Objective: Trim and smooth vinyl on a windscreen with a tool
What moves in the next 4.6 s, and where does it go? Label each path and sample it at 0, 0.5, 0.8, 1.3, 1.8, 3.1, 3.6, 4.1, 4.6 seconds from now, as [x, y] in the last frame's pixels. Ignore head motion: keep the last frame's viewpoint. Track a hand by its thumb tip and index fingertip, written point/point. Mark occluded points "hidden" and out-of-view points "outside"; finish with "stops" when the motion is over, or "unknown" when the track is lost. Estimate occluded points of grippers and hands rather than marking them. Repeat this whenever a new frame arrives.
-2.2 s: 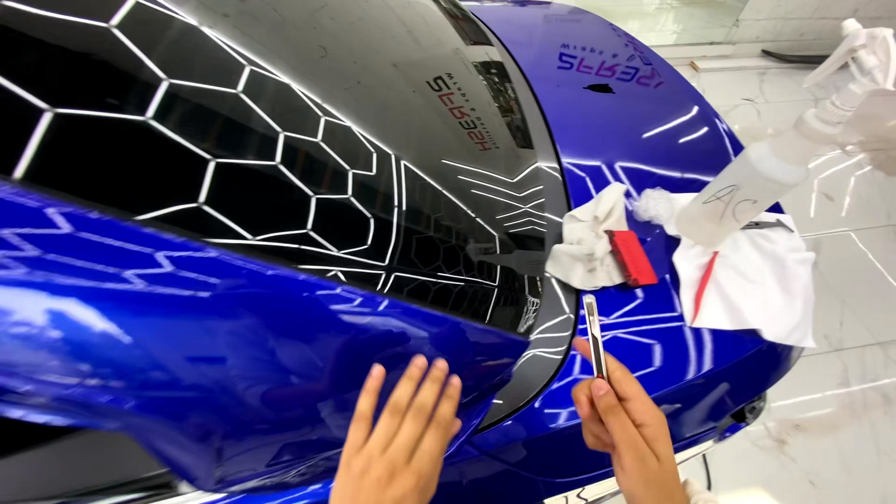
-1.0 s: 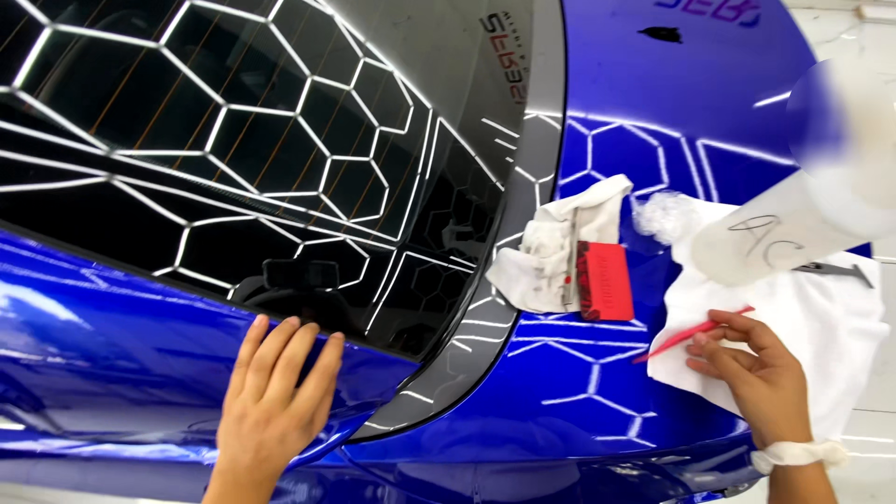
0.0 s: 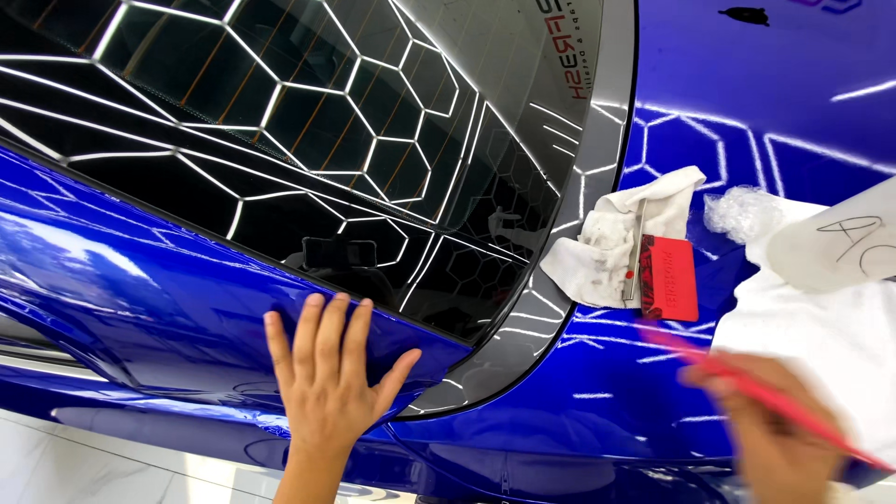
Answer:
red plastic tucking tool: [763, 396] [541, 415] [536, 415] [533, 411] [525, 412] [507, 405] [506, 409] [504, 415] [498, 394]
left hand: [420, 346]/[366, 305] [409, 349]/[361, 306] [406, 349]/[365, 305] [407, 347]/[365, 306] [404, 348]/[365, 306] [400, 349]/[369, 307] [401, 349]/[368, 308] [400, 351]/[369, 309] [394, 344]/[365, 307]
right hand: [711, 376]/[708, 358] [515, 388]/[506, 379] [507, 392]/[506, 379] [503, 385]/[500, 375] [490, 382]/[494, 374] [480, 384]/[475, 367] [480, 387]/[475, 371] [470, 385]/[465, 369] [458, 369]/[447, 352]

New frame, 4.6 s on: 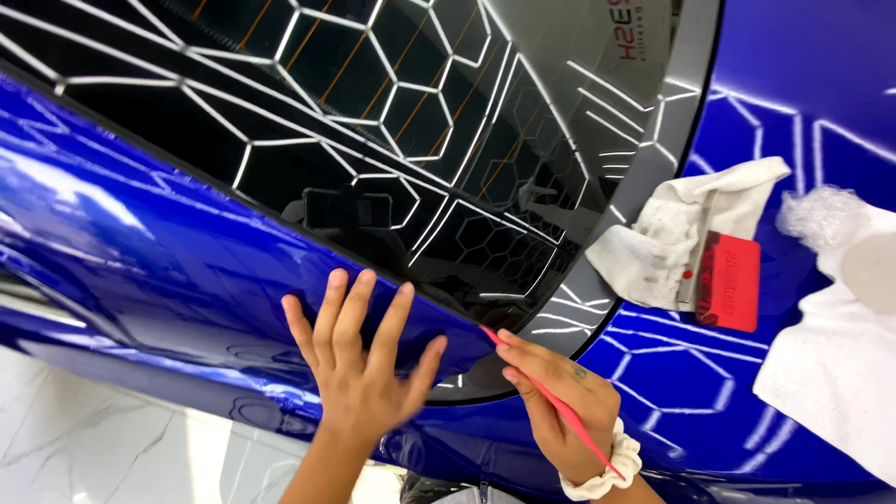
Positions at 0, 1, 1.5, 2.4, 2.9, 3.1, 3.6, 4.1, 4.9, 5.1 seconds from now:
red plastic tucking tool: [553, 400] [607, 421] [581, 374] [586, 435] [532, 434] [532, 433] [512, 439] [520, 430] [500, 402] [517, 436]
grey Zanch tucking tool: hidden outside outside [619, 472] [579, 461] [575, 455] [564, 448] [569, 439] [567, 426] [566, 424]
left hand: [440, 335]/[410, 290] [580, 431]/[606, 396] [546, 357]/[563, 354] [518, 376]/[560, 381] [506, 396]/[523, 383] [507, 387]/[520, 384] [503, 382]/[507, 392] [511, 374]/[518, 382] [480, 363]/[497, 369] [520, 441]/[525, 419]
right hand: [510, 369]/[501, 350] outside unknown

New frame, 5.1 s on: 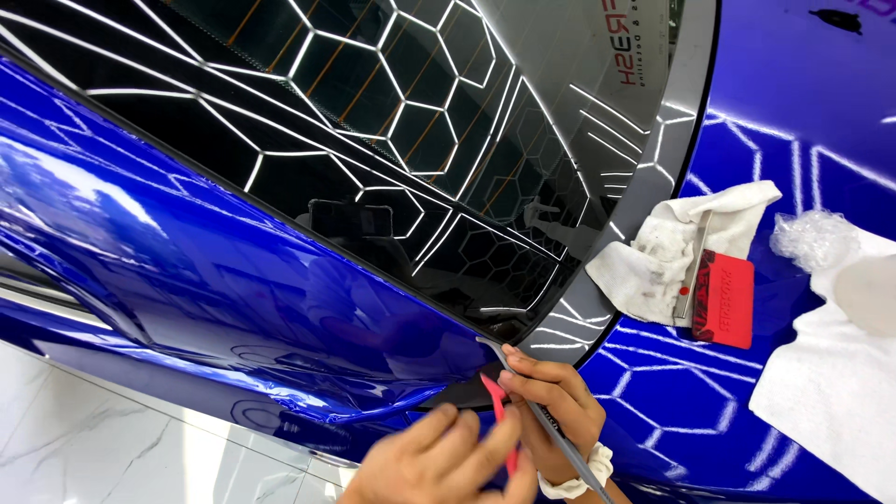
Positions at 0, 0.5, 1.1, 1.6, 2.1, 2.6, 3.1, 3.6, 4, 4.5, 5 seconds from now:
red plastic tucking tool: [505, 441] [399, 434] [373, 374] [372, 376] [374, 385] [271, 380] outside outside outside outside outside
grey Zanch tucking tool: [554, 433] [544, 426] [535, 427] [523, 420] [529, 423] [482, 338] [2, 208] outside outside outside outside
left hand: [509, 446]/[514, 424] [411, 416]/[409, 420] [386, 356]/[387, 365] [383, 332]/[397, 343] [387, 353]/[401, 346] [277, 401]/[307, 351] outside outside outside outside outside
right hand: [506, 383]/[505, 376] [499, 372]/[494, 371] [480, 368]/[476, 364] [484, 365]/[473, 361] [476, 373]/[467, 368] [439, 333]/[443, 299] outside/[3, 143] outside outside outside outside

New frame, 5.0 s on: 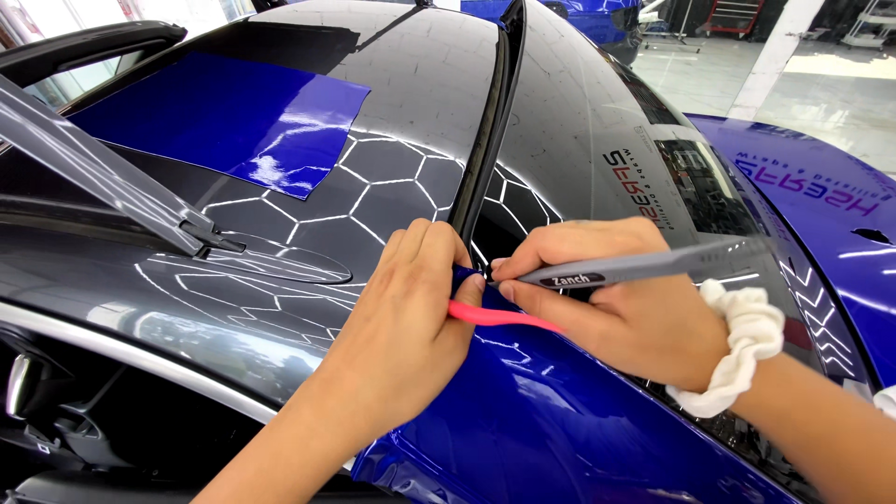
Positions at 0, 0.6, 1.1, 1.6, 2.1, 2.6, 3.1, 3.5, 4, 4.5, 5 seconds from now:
red plastic tucking tool: [483, 316] [459, 296] [442, 282] [433, 261] [415, 287] [419, 296] [411, 307] [415, 306] [413, 307] [395, 310] [397, 313]
grey Zanch tucking tool: [623, 267] [682, 256] [648, 322] [639, 256] [695, 247] [628, 228] [650, 215] [596, 237] [574, 260] [523, 237] [569, 245]
left hand: [470, 282]/[460, 288] [447, 283]/[454, 288] [460, 275]/[452, 292] [453, 285]/[440, 290] [474, 273]/[452, 305] [472, 281]/[465, 304] [474, 280]/[448, 298] [468, 283]/[457, 293] [463, 279]/[459, 295] [450, 288]/[472, 277] [453, 290]/[476, 273]
right hand: [503, 291]/[503, 295] [553, 262]/[539, 248] [527, 311]/[520, 309] [524, 288]/[513, 288] [571, 272]/[550, 267] [505, 262]/[492, 262] [529, 243]/[515, 256] [474, 264]/[475, 272] [465, 273]/[478, 282] [455, 281]/[478, 292] [477, 277]/[491, 286]

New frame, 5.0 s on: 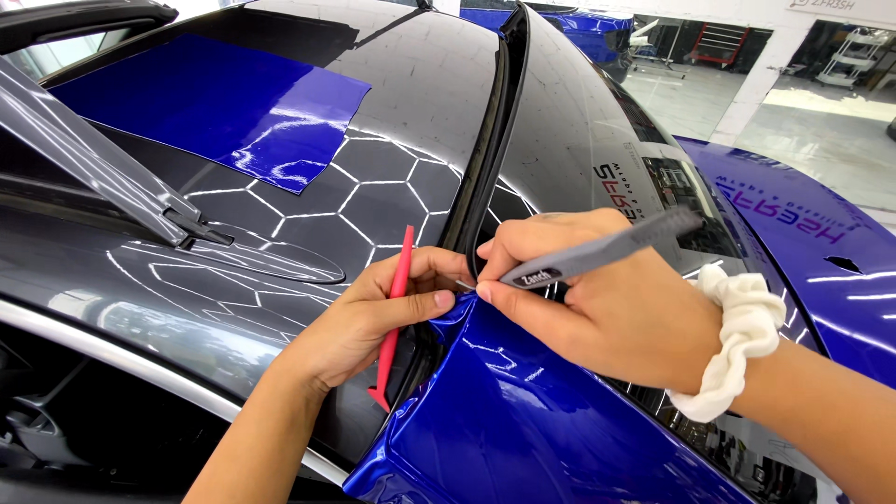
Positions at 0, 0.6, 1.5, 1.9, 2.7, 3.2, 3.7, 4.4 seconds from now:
red plastic tucking tool: [393, 319] [394, 319] [356, 313] [641, 402] [698, 427] [628, 347] [636, 350] [820, 427]
grey Zanch tucking tool: [581, 259] [641, 287] [655, 317] [713, 307] [682, 309] [665, 255] [659, 270] [661, 288]
left hand: [454, 298]/[478, 281] [448, 300]/[476, 272] [413, 268]/[479, 295] [771, 351]/[756, 355] [595, 323]/[652, 357] [573, 287]/[609, 298] [576, 294]/[587, 301] [557, 307]/[610, 298]
right hand: [484, 287]/[497, 296] [514, 299]/[521, 318] [545, 319]/[540, 316] [568, 341]/[561, 291] [632, 401]/[639, 398] [544, 325]/[554, 309] [551, 330]/[563, 316] [770, 358]/[848, 307]

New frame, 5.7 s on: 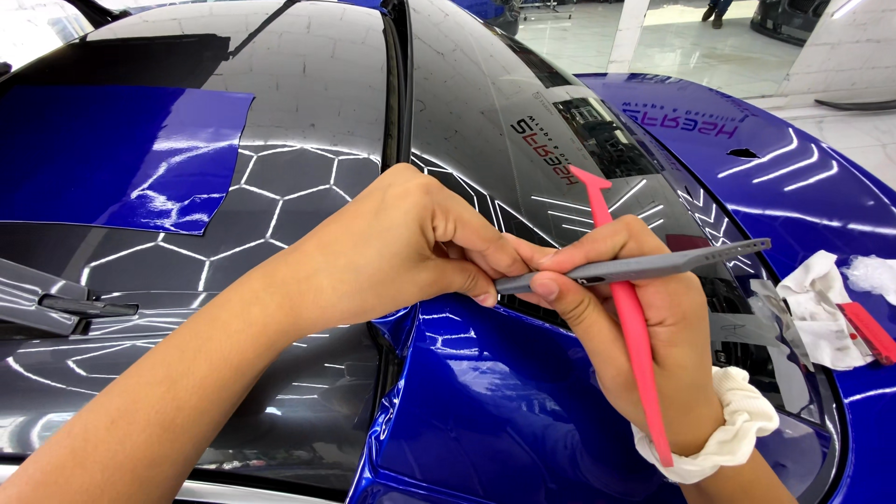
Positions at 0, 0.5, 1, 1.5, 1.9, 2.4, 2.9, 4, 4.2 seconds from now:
red plastic tucking tool: [627, 311] [656, 314] [678, 318] [738, 311] [697, 367] [623, 330] [620, 331] [670, 282] [679, 286]
grey Zanch tucking tool: [623, 269] [646, 266] [665, 266] [653, 258] [652, 259] [648, 253] [653, 254] [670, 294] [673, 290]
left hand: [498, 300]/[528, 289] [517, 308]/[548, 296] [538, 313]/[567, 296] [537, 313]/[569, 286] [528, 312]/[557, 284] [526, 302]/[551, 289] [529, 304]/[552, 286] [535, 321]/[548, 309] [544, 318]/[558, 308]
right hand: [537, 280]/[548, 271] [558, 283]/[566, 271] [574, 287]/[578, 278] [687, 278]/[652, 227] [617, 378]/[637, 341] [559, 326]/[551, 303] [562, 332]/[554, 307] [603, 303]/[604, 298] [611, 304]/[613, 299]

